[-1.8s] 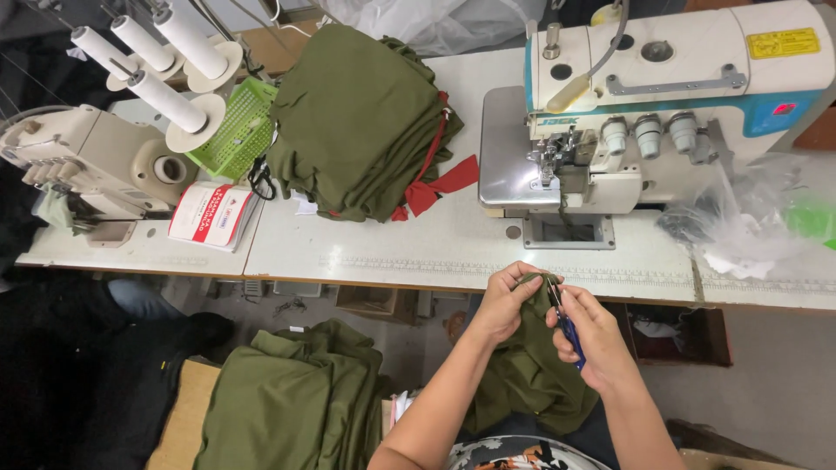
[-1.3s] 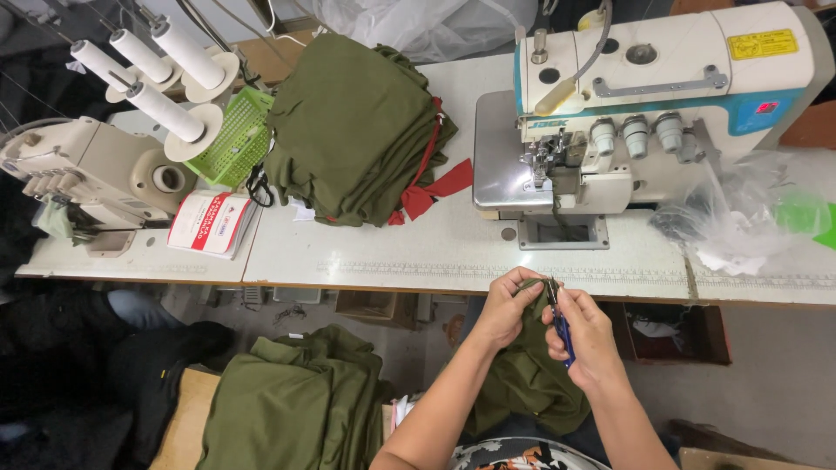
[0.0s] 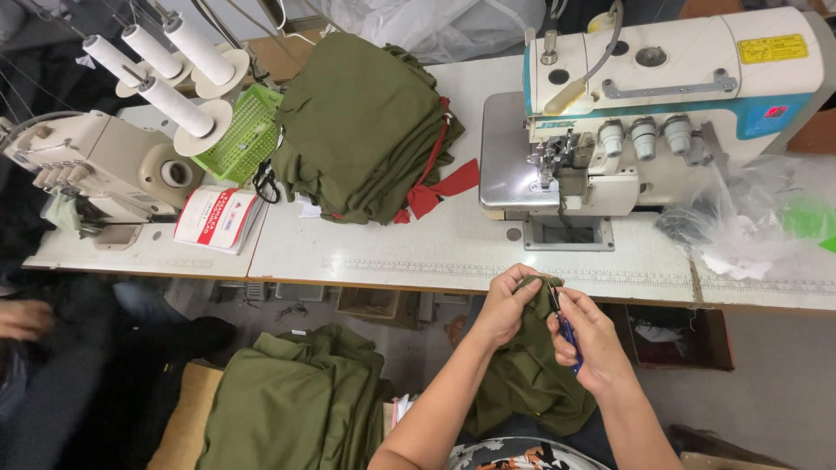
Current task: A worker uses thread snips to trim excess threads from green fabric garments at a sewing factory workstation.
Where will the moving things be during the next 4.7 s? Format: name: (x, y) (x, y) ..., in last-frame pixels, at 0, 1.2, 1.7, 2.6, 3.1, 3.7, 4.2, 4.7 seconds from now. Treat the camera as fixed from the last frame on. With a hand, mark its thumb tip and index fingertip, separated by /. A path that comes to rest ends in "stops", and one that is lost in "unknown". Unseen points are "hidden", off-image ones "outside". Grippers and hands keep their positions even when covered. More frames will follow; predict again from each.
blue-handled thread snips: (564, 325) (560, 322) (558, 324) (557, 323) (561, 318) (588, 305) stops
left hand: (540, 281)/(539, 281) (541, 282)/(541, 281) (535, 278)/(536, 280) (540, 283)/(540, 282) (543, 284)/(545, 284) (543, 297)/(547, 297) (553, 305)/(547, 298) (548, 302)/(547, 299)
right hand: (562, 298)/(554, 296) (558, 295)/(557, 304) (556, 298)/(554, 306) (554, 295)/(556, 308) (559, 290)/(556, 305) (560, 300)/(563, 303) (568, 295)/(569, 300) (570, 298)/(572, 303)

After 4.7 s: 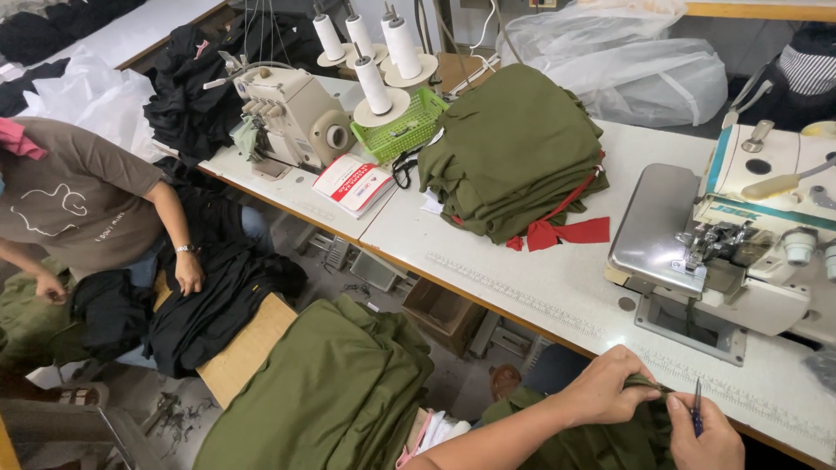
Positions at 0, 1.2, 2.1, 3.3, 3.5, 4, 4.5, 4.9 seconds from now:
blue-handled thread snips: (696, 411) (708, 414) (651, 424) (652, 418) stops
olive green garment: (611, 439) (605, 433) (592, 436) stops
left hand: (656, 392)/(653, 389) (645, 372)/(647, 370) (637, 362)/(637, 362) (641, 364)/(639, 366) stops
right hand: (673, 400)/(671, 406) (679, 393)/(676, 396) (662, 388)/(637, 382) stops

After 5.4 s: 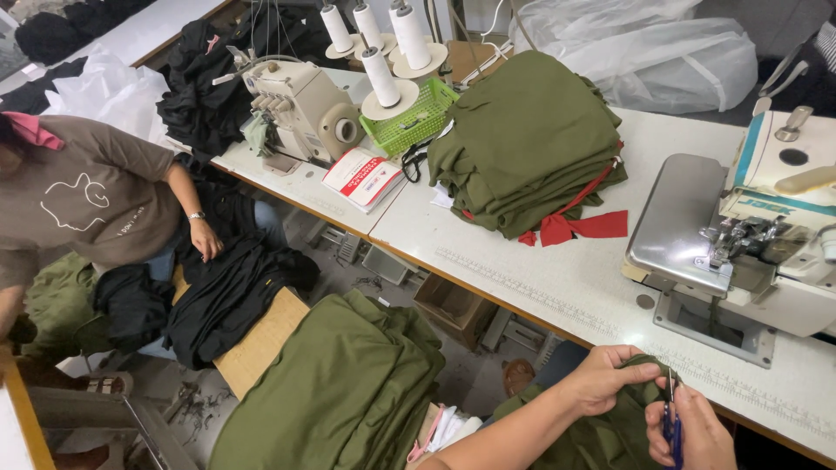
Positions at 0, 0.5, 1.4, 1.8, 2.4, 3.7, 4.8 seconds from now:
blue-handled thread snips: (671, 418) (668, 418) (664, 411) (666, 417) (698, 420) (694, 416) (692, 412)
olive green garment: (605, 433) (603, 431) (611, 418) (610, 414) (629, 443) stops
left hand: (658, 369)/(656, 371) (655, 367)/(653, 369) (654, 362)/(651, 364) (653, 357)/(648, 355) (679, 353)/(676, 353) (692, 364)/(692, 362) (682, 353)/(683, 356)
right hand: (678, 387)/(655, 383) (672, 387)/(650, 382) (668, 382)/(649, 379) (671, 381)/(648, 374) (709, 384)/(681, 375) (703, 375)/(684, 387) (701, 379)/(674, 380)

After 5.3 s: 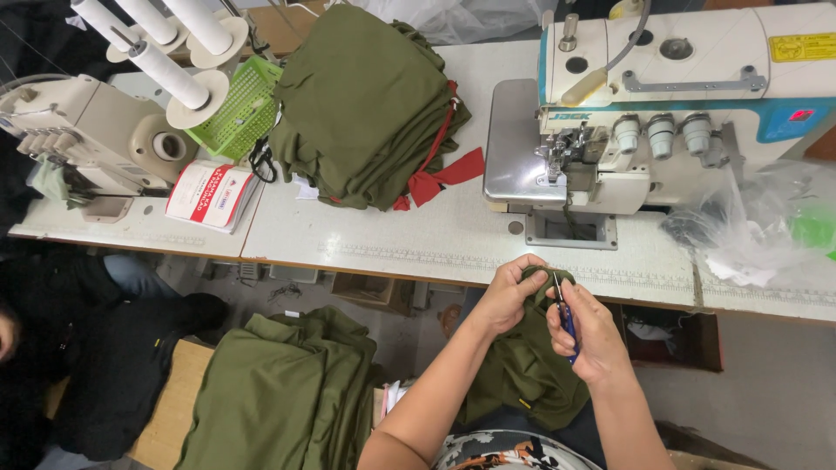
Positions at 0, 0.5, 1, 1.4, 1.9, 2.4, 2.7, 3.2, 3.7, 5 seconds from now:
blue-handled thread snips: (566, 316) (566, 316) (563, 316) (566, 319) (588, 300) (600, 291) (606, 288) (607, 288) (566, 321) (569, 320)
left hand: (549, 269)/(550, 271) (552, 272)/(553, 274) (549, 270)/(551, 274) (551, 272)/(553, 275) (553, 283)/(554, 283) (559, 294)/(556, 292) (557, 285)/(554, 291) (545, 273)/(543, 281) (545, 278)/(545, 282) (549, 279)/(555, 280)
right hand: (566, 282)/(548, 292) (565, 281)/(551, 295) (563, 284)/(550, 302) (564, 284)/(552, 303) (561, 293)/(562, 298) (573, 285)/(571, 288) (574, 283)/(573, 283) (602, 277)/(572, 280) (565, 292)/(541, 304) (572, 284)/(556, 302)

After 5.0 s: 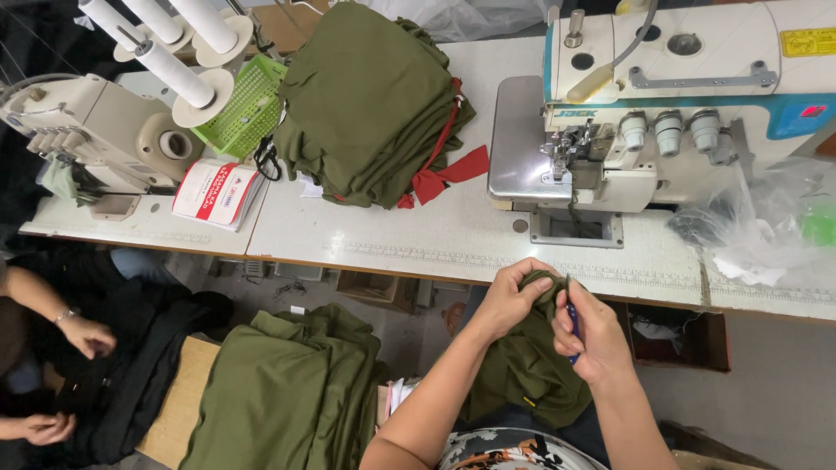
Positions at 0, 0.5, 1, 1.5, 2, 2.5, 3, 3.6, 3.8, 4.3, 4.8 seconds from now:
blue-handled thread snips: (572, 316) (605, 291) (581, 323) (568, 320) (570, 321) (580, 314) (592, 317) (550, 357) (550, 373) (557, 398) (552, 403)
olive green garment: (529, 360) (538, 357) (533, 356) (532, 359) (533, 360) (534, 361) (539, 377) (530, 409) (533, 420) (539, 444) (528, 457)
left hand: (553, 274)/(558, 275) (549, 277)/(557, 281) (549, 275)/(553, 276) (550, 277)/(555, 280) (550, 279)/(555, 281) (552, 281)/(558, 282) (543, 301)/(548, 306) (535, 376)/(530, 366) (538, 398)/(534, 395) (534, 415)/(531, 410) (519, 419)/(518, 417)
right hand: (576, 280)/(559, 298) (574, 286)/(576, 288) (585, 291)/(552, 300) (566, 293)/(542, 309) (567, 290)/(547, 307) (582, 280)/(563, 302) (561, 316)/(561, 319) (536, 363)/(536, 355) (537, 385)/(537, 374) (538, 412)/(539, 400) (529, 415)/(530, 408)

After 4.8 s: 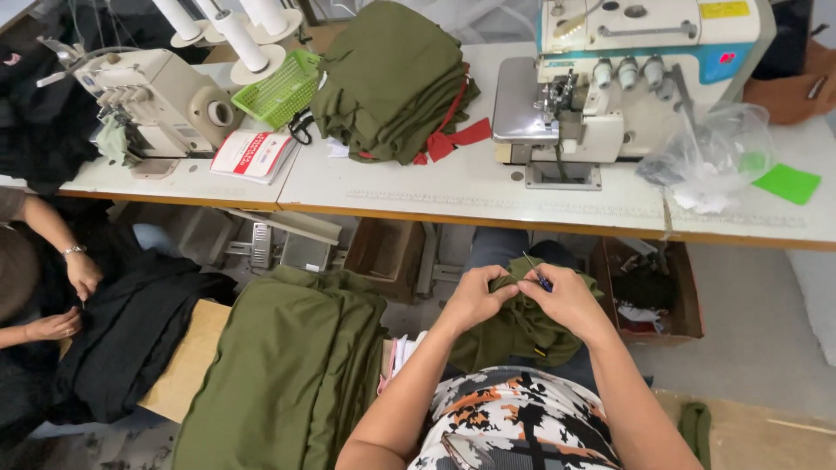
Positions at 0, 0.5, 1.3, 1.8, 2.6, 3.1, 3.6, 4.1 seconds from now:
blue-handled thread snips: (541, 275) (537, 267) (559, 230) (576, 153) (549, 175) (551, 174) (557, 181) (578, 163)
olive green garment: (521, 321) (505, 321) (508, 290) (516, 237) (518, 210) (519, 217) (517, 221) (520, 225)
left hand: (514, 289)/(513, 291) (510, 271)/(510, 273) (518, 230)/(520, 230) (539, 150)/(533, 156) (540, 136)/(537, 143) (542, 145)/(539, 149) (540, 154)/(539, 155) (534, 151)/(540, 154)
right hand: (522, 285)/(523, 286) (520, 271)/(524, 281) (537, 228)/(537, 244) (557, 147)/(555, 150) (552, 154)/(537, 164) (552, 152)/(538, 162) (559, 156)/(549, 167) (552, 164)/(554, 167)

